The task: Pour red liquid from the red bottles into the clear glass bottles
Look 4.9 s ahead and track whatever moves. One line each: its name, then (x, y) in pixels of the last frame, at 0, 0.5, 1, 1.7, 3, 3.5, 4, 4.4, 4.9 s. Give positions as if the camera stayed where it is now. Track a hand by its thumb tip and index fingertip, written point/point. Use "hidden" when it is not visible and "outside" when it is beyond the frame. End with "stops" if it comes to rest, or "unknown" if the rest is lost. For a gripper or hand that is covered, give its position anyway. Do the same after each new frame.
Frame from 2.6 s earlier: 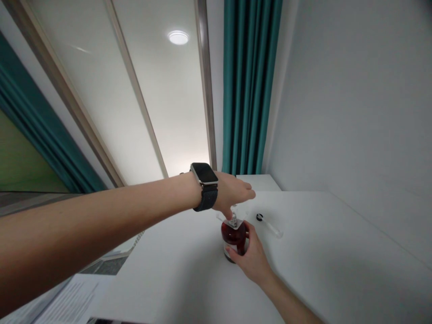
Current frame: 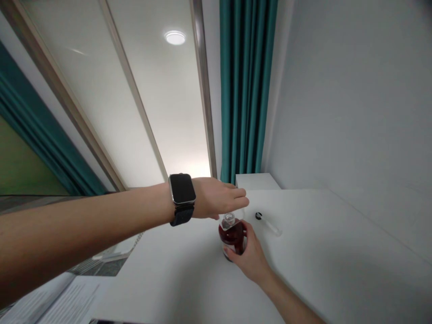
clear square glass bottle: (230, 214) (223, 209) (216, 210) (213, 216) (214, 229) (220, 234) (222, 236) (223, 236) (226, 236)
red bottle with white label: (232, 238) (234, 239) (235, 238) (237, 234) (231, 216) (226, 205) stops
left hand: (215, 217)/(240, 206) (212, 218)/(234, 198) (211, 219)/(227, 199) (210, 231)/(207, 210) (211, 241)/(210, 221) (213, 247)/(215, 225) (217, 253)/(217, 225) (216, 248)/(218, 226) (217, 246)/(218, 226)
right hand: (229, 247)/(238, 222) (230, 247)/(238, 222) (232, 246)/(240, 222) (234, 241)/(242, 218) (230, 221)/(234, 203) (226, 209)/(229, 193) (241, 222)/(237, 207) (244, 226)/(237, 216) (260, 218)/(260, 205)

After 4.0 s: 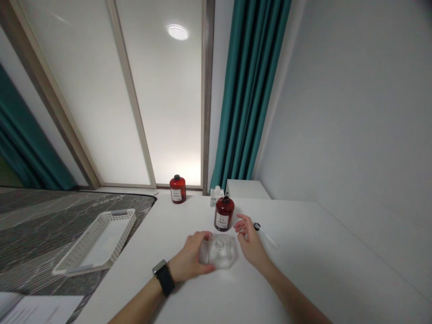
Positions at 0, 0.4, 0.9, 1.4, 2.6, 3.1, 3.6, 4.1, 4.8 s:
small black bottle cap: (257, 226) (257, 226) (257, 226) (257, 226) (246, 222) (229, 238) (224, 243) (224, 244) (230, 233)
left hand: (213, 271)/(213, 237) (212, 265)/(214, 238) (212, 262)/(215, 238) (213, 264)/(216, 238) (214, 266)/(217, 239) (217, 268)/(218, 239) stops
right hand: (240, 235)/(236, 217) (244, 240)/(237, 228) (258, 230)/(258, 216) (258, 232)/(259, 215) (247, 225)/(245, 224) (232, 241)/(228, 235) (226, 248)/(222, 246) (228, 249)/(222, 247) (231, 236)/(229, 233)

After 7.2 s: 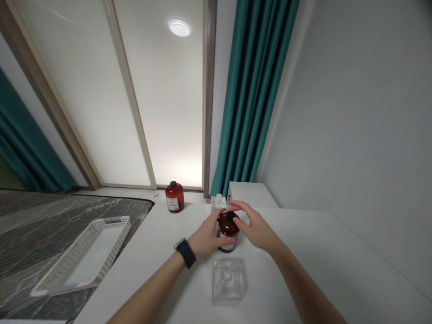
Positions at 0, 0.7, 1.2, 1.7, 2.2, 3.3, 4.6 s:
red bottle with white label: (227, 232) (229, 231) (230, 231) (230, 231) (229, 231) (230, 230) (152, 204)
small black bottle cap: (230, 216) (231, 214) (231, 214) (232, 214) (232, 213) (230, 214) (151, 189)
left hand: (231, 241)/(229, 211) (226, 224)/(226, 211) (236, 218)/(227, 214) (233, 220)/(230, 215) (235, 218)/(230, 213) (227, 241)/(226, 214) (158, 214)/(154, 199)
right hand: (236, 218)/(228, 203) (239, 228)/(236, 202) (227, 240)/(227, 218) (227, 238)/(228, 219) (225, 238)/(228, 219) (236, 235)/(232, 223) (232, 234)/(228, 235)

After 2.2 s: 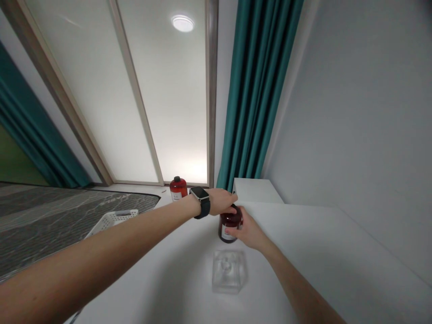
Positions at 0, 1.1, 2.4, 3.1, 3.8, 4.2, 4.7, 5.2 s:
clear square glass bottle: (229, 271) (229, 271) (229, 271) (229, 271) (229, 271) (229, 268) (230, 268) (224, 258)
red bottle with white label: (230, 224) (231, 223) (157, 198) (161, 195) stops
small black bottle cap: (233, 207) (231, 207) (156, 183) (159, 181) stops
translucent white pump dispenser: (269, 247) (269, 247) (269, 247) (269, 247) (269, 247) (269, 247) (277, 252) (259, 238)
left hand: (236, 212)/(231, 206) (228, 234)/(228, 208) (163, 207)/(159, 193) (165, 210)/(161, 198) (216, 258)/(219, 241) (220, 289)/(226, 250) (218, 287)/(222, 249) (218, 276)/(217, 240)
right hand: (227, 231)/(230, 212) (237, 228)/(234, 216) (234, 227)/(230, 228) (234, 229)/(229, 228) (240, 230)/(232, 226) (271, 235)/(268, 230) (282, 257)/(278, 251) (267, 237)/(263, 233)

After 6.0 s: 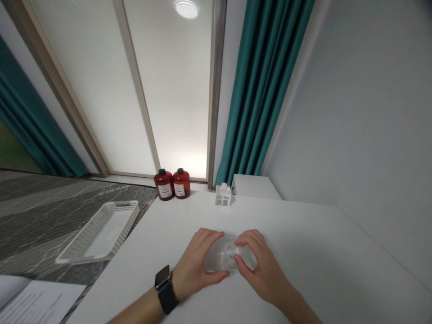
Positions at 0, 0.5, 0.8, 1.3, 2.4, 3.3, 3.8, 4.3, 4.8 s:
clear square glass bottle: (223, 255) (227, 253) (228, 252) (231, 258) (231, 261) (230, 258) (230, 257) (232, 265) (231, 268)
translucent white pump dispenser: (238, 249) (230, 238) (227, 235) (232, 241) (233, 246) stops
left hand: (226, 271)/(226, 235) (224, 264)/(220, 230) (225, 264)/(220, 232) (227, 272)/(222, 234) (230, 277)/(224, 236) (229, 272)/(226, 237) (229, 272)/(227, 236) (229, 276)/(228, 240) (230, 282)/(229, 244)
right hand: (238, 253)/(236, 247) (239, 261)/(237, 234) (248, 248)/(241, 230) (244, 252)/(238, 232) (240, 254)/(237, 233) (236, 253)/(235, 231) (238, 251)/(234, 232) (238, 253)/(235, 232) (236, 254)/(235, 240)

